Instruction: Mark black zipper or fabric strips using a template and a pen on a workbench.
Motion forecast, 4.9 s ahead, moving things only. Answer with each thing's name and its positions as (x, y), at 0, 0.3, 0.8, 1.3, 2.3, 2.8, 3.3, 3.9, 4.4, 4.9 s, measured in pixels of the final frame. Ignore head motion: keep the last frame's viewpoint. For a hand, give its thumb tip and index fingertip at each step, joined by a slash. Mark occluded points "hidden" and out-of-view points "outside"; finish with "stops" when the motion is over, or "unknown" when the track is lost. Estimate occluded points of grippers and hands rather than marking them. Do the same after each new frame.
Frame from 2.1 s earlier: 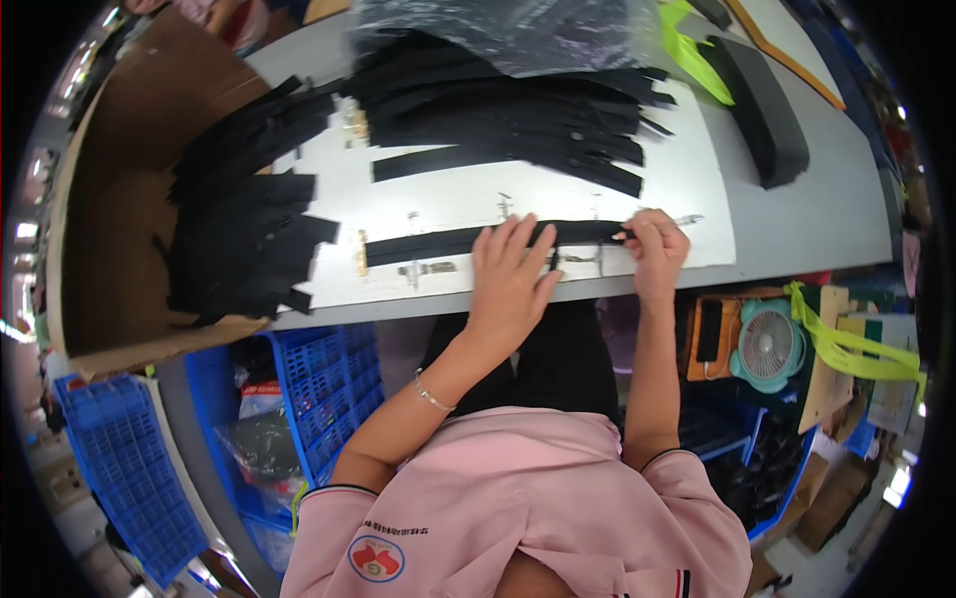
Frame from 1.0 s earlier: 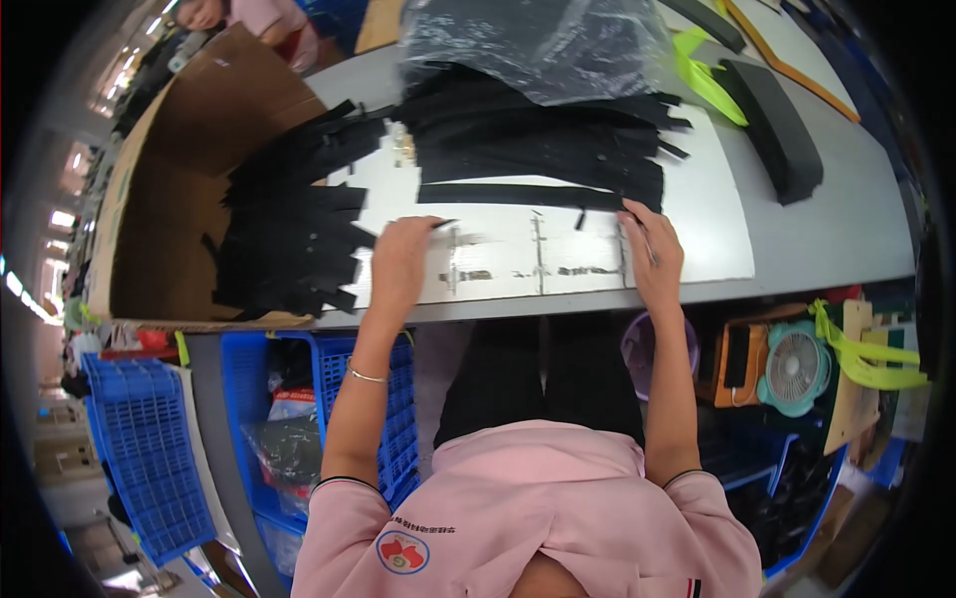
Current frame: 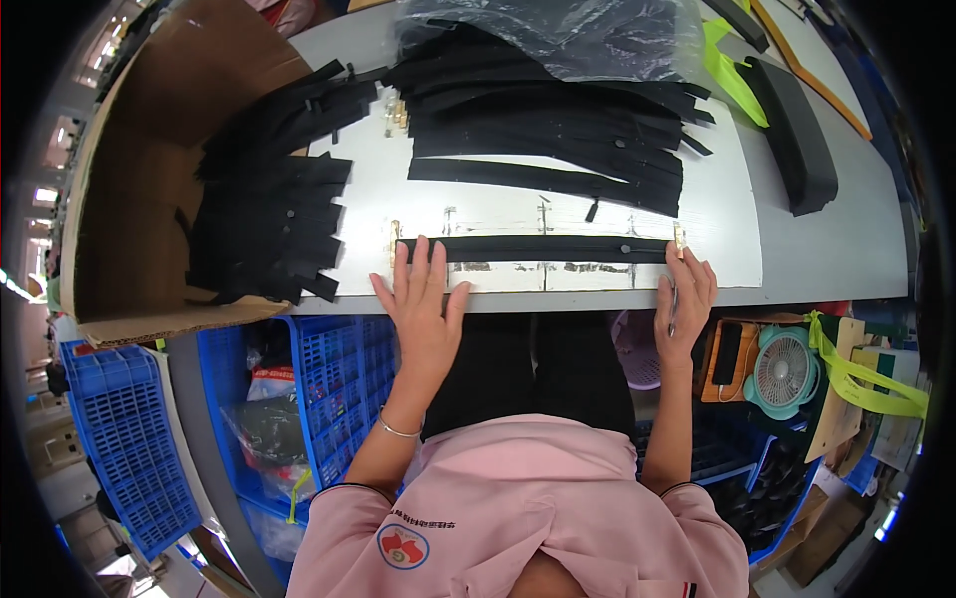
marking pen: (674, 303) (672, 295) (510, 224) (497, 231) (582, 231) (588, 231) (586, 242) (650, 244) (664, 236) (656, 239)
left hand: (463, 287)/(443, 246) (456, 286)/(437, 246) (468, 285)/(440, 244) (471, 286)/(440, 243) (459, 285)/(436, 243) (524, 299)/(502, 242) (538, 298)/(525, 255) (530, 296)/(521, 255) (597, 276)/(602, 249) (610, 260)/(613, 245)
right hand: (664, 276)/(669, 252) (660, 269)/(660, 244) (471, 227)/(465, 223) (461, 233)/(464, 231) (554, 226)/(552, 232) (557, 226)/(557, 232) (553, 235)/(553, 242) (619, 236)/(608, 241) (642, 227)/(632, 232) (636, 226)/(632, 230)

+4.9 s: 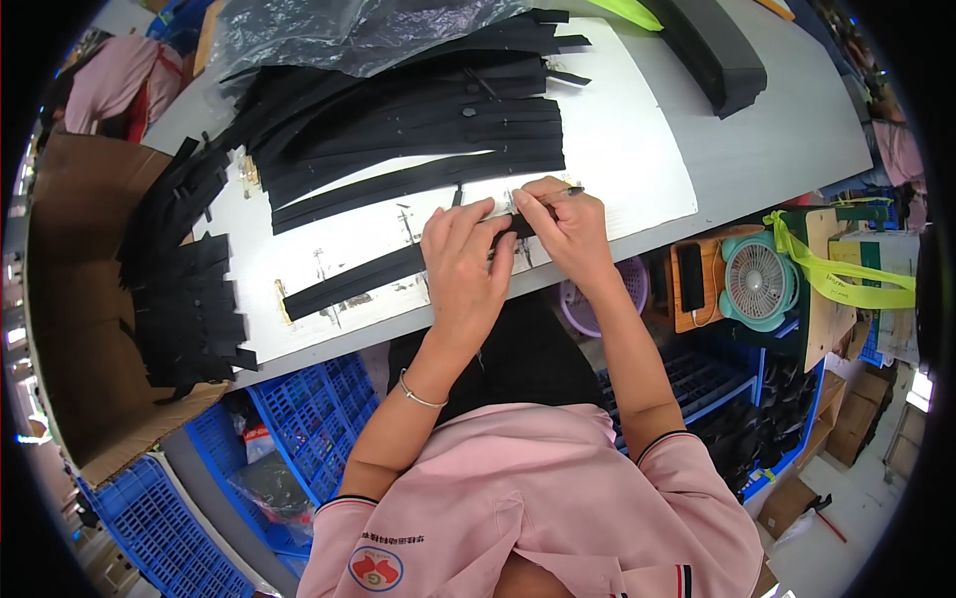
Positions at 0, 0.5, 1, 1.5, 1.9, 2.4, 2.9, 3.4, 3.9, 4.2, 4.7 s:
marking pen: (550, 199) (544, 206) (601, 195) (596, 185) (593, 184) (590, 184) (589, 184) (587, 182) (576, 188) (578, 188) (503, 294)
black zipper strip: (421, 257) (419, 253) (411, 205) (402, 186) stops
black zipper strip: hidden hidden hidden hidden hidden hidden hidden (208, 342) (278, 305) (282, 302) (351, 279)
black zipper strip: hidden hidden hidden hidden hidden hidden hidden hidden (270, 266) (273, 250) (281, 235)
left hand: (506, 238)/(502, 222) (505, 236)/(498, 220) (508, 219)/(492, 182) (255, 276)/(232, 268) (196, 285)/(184, 308) (201, 257)/(180, 265) (206, 279)/(196, 282) (244, 303)/(231, 287) (351, 256)/(348, 251) (361, 253)/(357, 252) (442, 245)/(431, 226)
right hand: (520, 194)/(520, 197) (516, 212)/(519, 220) (567, 189)/(557, 203) (567, 175)/(553, 181) (567, 176)/(554, 183) (561, 177)/(549, 184) (559, 177)/(548, 180) (547, 178)/(538, 180) (542, 174)/(527, 162) (542, 173)/(526, 162) (490, 270)/(480, 246)

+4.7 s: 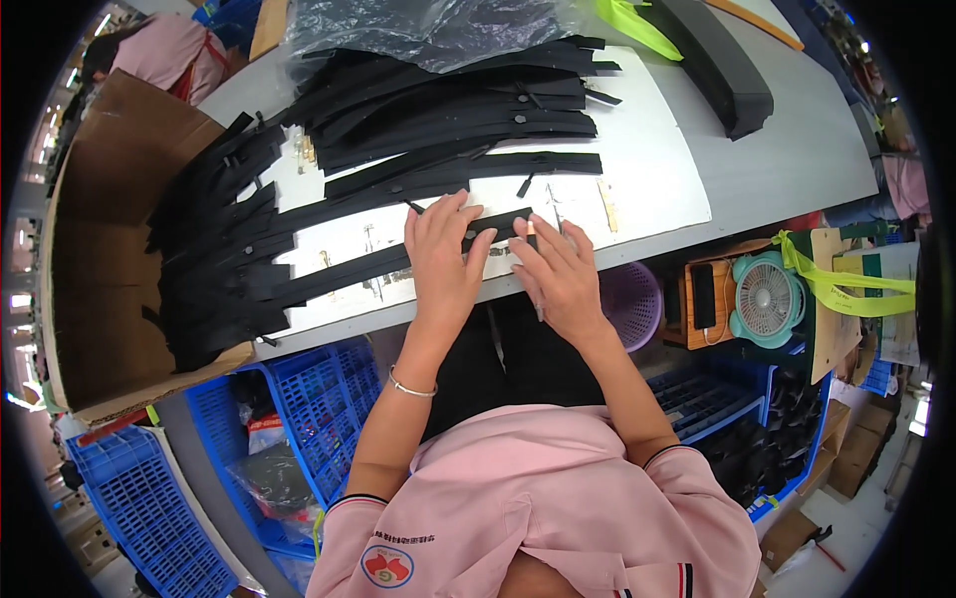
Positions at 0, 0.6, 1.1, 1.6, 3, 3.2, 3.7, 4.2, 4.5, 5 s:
marking pen: (538, 284) (626, 268) (609, 256) (422, 233) (510, 211) (509, 212) (508, 215) (502, 225) (608, 197) (594, 199)
black zipper strip: (396, 259) (461, 243) (451, 244) (459, 243) (463, 240) (463, 240) (457, 243) (464, 241) stops
left hand: (484, 236)/(476, 217) (410, 301)/(382, 269) (406, 296)/(376, 265) (414, 294)/(373, 264) (407, 297)/(371, 267) (409, 296)/(370, 264) (472, 280)/(459, 251) (466, 278)/(460, 250) (460, 280)/(454, 253) (545, 235)/(542, 215)
right hand: (526, 262)/(520, 237) (612, 236)/(607, 217) (562, 225)/(551, 210) (389, 244)/(393, 242) (478, 213)/(479, 223) (480, 213)/(484, 224) (475, 217)/(479, 226) (480, 229)/(480, 237) (572, 192)/(565, 197) (563, 197)/(560, 201)

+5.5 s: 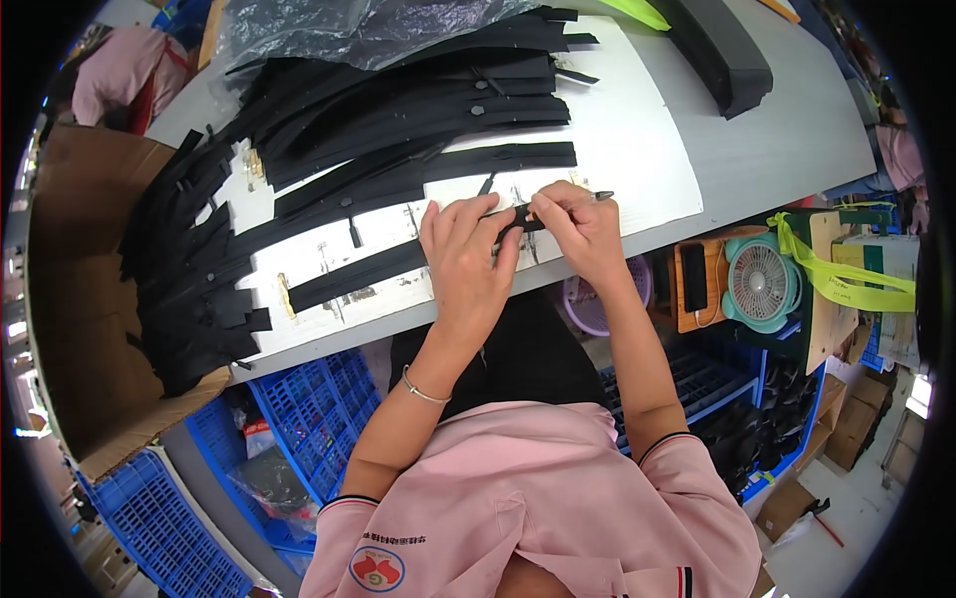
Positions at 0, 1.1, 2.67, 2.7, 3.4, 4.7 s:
marking pen: (572, 205) (546, 203) (601, 256) (600, 255) (378, 245) (431, 248)
black zipper strip: (427, 251) (412, 224) (392, 157) (392, 157) (392, 157) hidden
black zipper strip: (294, 223) (284, 239) (425, 247) stops
left hand: (514, 233)/(510, 217) (348, 208)/(344, 193) (372, 310)/(331, 276) (374, 312)/(334, 278) (388, 309)/(340, 278) (385, 310)/(338, 281)
right hand: (536, 202)/(533, 207) (498, 204)/(516, 169) (581, 238)/(579, 214) (581, 238)/(579, 214) (350, 259)/(352, 256) (394, 252)/(395, 255)

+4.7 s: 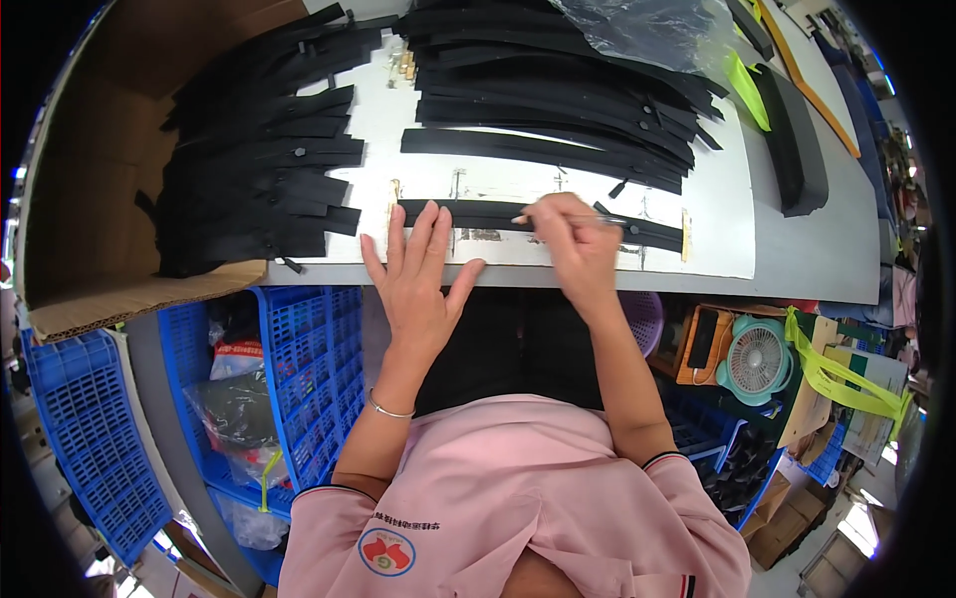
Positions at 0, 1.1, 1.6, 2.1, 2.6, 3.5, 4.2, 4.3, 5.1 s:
marking pen: (569, 220) (594, 222) (669, 235) (672, 224) (672, 235) (687, 239) (687, 233) (688, 230) (672, 281)
black zipper strip: (544, 220) (544, 220) (538, 220) (544, 222) (544, 225) (534, 136) (547, 144) stops
black zipper strip: hidden hidden hidden hidden hidden (247, 195) (258, 168) (278, 165) (567, 211)
left hand: (476, 263)/(444, 216) (547, 268)/(536, 222) (540, 267)/(531, 224) (617, 247)/(623, 227) (619, 238)/(624, 228) (618, 163)/(615, 100) (340, 164)/(337, 151) (392, 172)/(389, 160) (536, 267)/(516, 206)
right hand: (534, 209)/(526, 213) (569, 212)/(562, 220) (641, 219)/(629, 226) (654, 210)/(643, 215) (652, 217)/(645, 221) (668, 223)/(654, 231) (666, 214)/(654, 211) (669, 211)/(659, 203) (657, 261)/(665, 238)

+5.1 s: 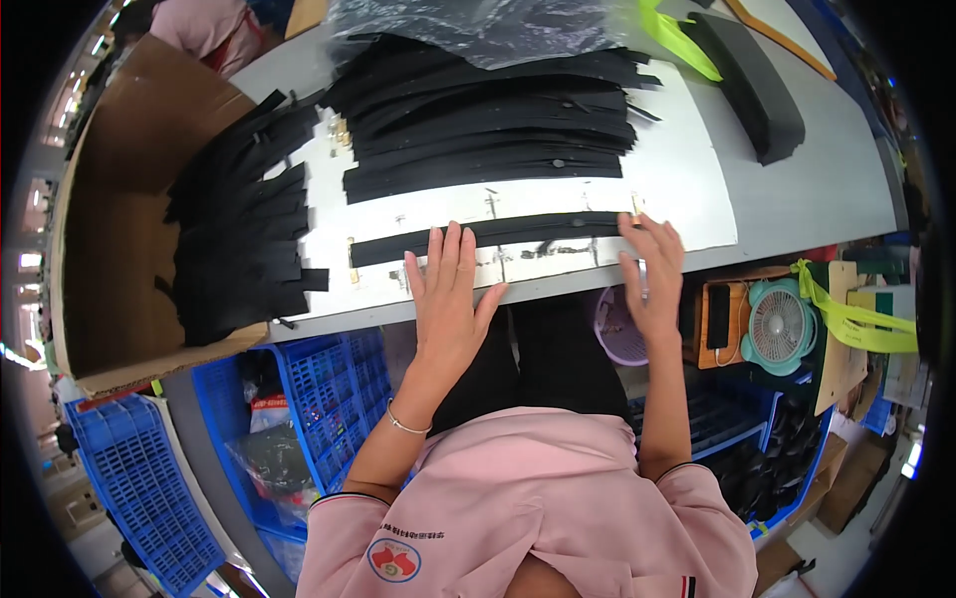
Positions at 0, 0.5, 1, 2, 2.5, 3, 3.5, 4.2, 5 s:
marking pen: (642, 271) (664, 260) (467, 227) (447, 243) (549, 213) (541, 217) (537, 227) (639, 209) (626, 217)
black zipper strip: (493, 232) (480, 241) (478, 242) (474, 244) (484, 239) (484, 240) (490, 238) (500, 237) (510, 229)
left hand: (501, 287)/(466, 234) (450, 301)/(399, 255) unknown
right hand: (623, 253)/(625, 228) (647, 239)/(640, 220) (433, 229)/(429, 229) (420, 248)/(424, 252) (519, 209)/(515, 215) (513, 215)/(515, 222) (512, 225)/(513, 233) (611, 197)/(601, 206) (601, 206)/(599, 210)

